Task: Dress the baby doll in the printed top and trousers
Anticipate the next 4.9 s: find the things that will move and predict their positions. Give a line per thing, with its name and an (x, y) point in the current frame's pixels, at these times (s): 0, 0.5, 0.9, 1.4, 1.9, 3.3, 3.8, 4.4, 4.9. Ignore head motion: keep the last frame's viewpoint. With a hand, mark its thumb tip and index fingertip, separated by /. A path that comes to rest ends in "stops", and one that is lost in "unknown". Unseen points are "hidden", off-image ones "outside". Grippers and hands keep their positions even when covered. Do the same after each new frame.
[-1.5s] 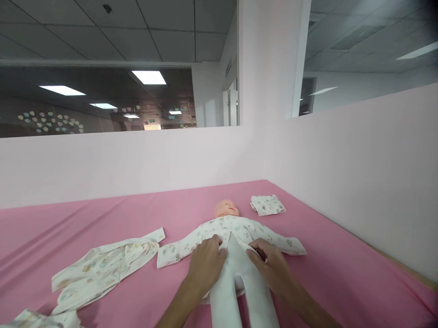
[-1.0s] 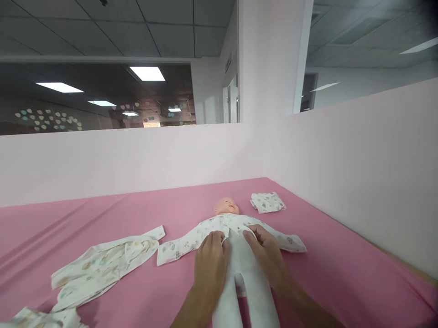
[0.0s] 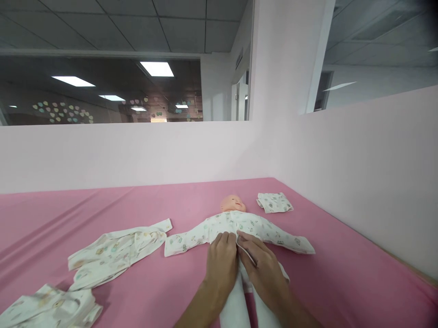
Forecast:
left hand: (228, 249)/(237, 252) (232, 239)/(228, 251) (232, 239)/(229, 248) (235, 239)/(237, 247) (219, 271)/(224, 272) (212, 260)/(207, 265) (210, 258)/(211, 260) (207, 253)/(214, 251) (207, 246)/(211, 244)
right hand: (243, 249)/(233, 243) (242, 260)/(227, 246) (242, 258)/(237, 235) (242, 258)/(236, 236) (268, 279)/(260, 260) (270, 259)/(276, 263) (274, 264)/(279, 264) (270, 245)/(271, 250) (273, 238)/(273, 241)

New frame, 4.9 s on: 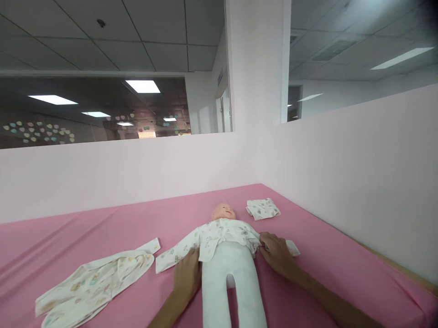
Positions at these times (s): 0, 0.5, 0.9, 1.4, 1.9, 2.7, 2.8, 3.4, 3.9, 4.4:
printed long-sleeved baby top: (226, 231) (225, 231) (228, 224) (338, 300) stops
printed baby trousers: (263, 209) (263, 209) (263, 207) (247, 203) (250, 267) (267, 282) (270, 270) outside (301, 290) outside
left hand: (198, 264)/(203, 262) (198, 247)/(193, 257) (201, 238)/(202, 236) (196, 242)/(192, 232) (223, 238)/(222, 235) (238, 213)/(230, 209) (229, 215)/(222, 203) outside/(305, 265) (208, 232)/(193, 250) (320, 168)/(278, 174)
right hand: (263, 246)/(264, 250) (260, 235)/(266, 242) (261, 220)/(259, 212) (256, 206)/(253, 208) (264, 245)/(272, 265) (260, 221)/(254, 228) (266, 201)/(262, 213) (286, 151)/(278, 161) (321, 183)/(313, 192) (299, 183)/(280, 178)

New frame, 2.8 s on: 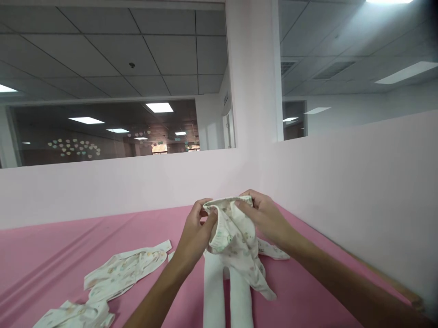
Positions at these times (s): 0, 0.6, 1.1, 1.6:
printed baby trousers: (236, 237) (261, 252) (251, 247) (253, 262)
left hand: (216, 208)/(215, 204) (260, 268)/(252, 232) (205, 214)/(198, 225) (247, 185)/(233, 187)
right hand: (237, 202)/(237, 209) (243, 176)/(241, 180) (273, 193)/(273, 198) (244, 191)/(241, 189)

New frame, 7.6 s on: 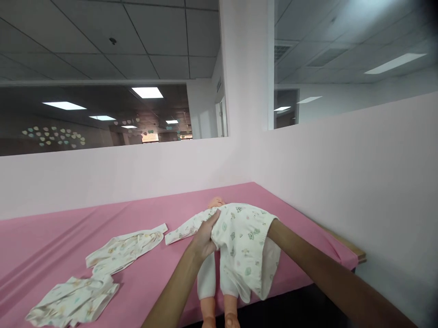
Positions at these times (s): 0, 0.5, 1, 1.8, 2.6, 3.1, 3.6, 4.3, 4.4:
printed baby trousers: (243, 243) (243, 253) (230, 244) (255, 293) (236, 300) (222, 304) (205, 309) (213, 302) (212, 301)
baby doll: (208, 269) (208, 269) (208, 269) (208, 241) (204, 230) (206, 234) (208, 238) stops
left hand: (222, 210)/(232, 212) (240, 228)/(248, 233) (195, 218)/(194, 212) (239, 272)/(240, 271) (211, 292)/(218, 282) unknown

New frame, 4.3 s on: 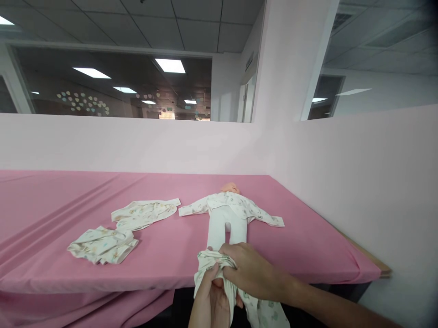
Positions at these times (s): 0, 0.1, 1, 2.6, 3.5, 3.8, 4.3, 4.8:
printed baby trousers: (226, 273) (226, 272) (234, 261) (249, 266) (242, 240) (239, 241) (235, 244) (235, 250)
baby doll: (228, 216) (228, 215) (229, 214) (235, 209) stops
left hand: (222, 261)/(228, 264) (226, 265)/(229, 273) (216, 272)/(207, 262) (247, 258)/(237, 245) (228, 208)/(221, 203) (225, 211)/(221, 203) (228, 210)/(228, 205) (229, 221)/(209, 218)
right hand: (234, 268)/(234, 273) (233, 265)/(237, 267) (225, 238)/(225, 241) (260, 283)/(254, 286) (260, 220)/(255, 226) (234, 226)/(234, 227) (231, 233)/(229, 230) (228, 239)/(223, 236)

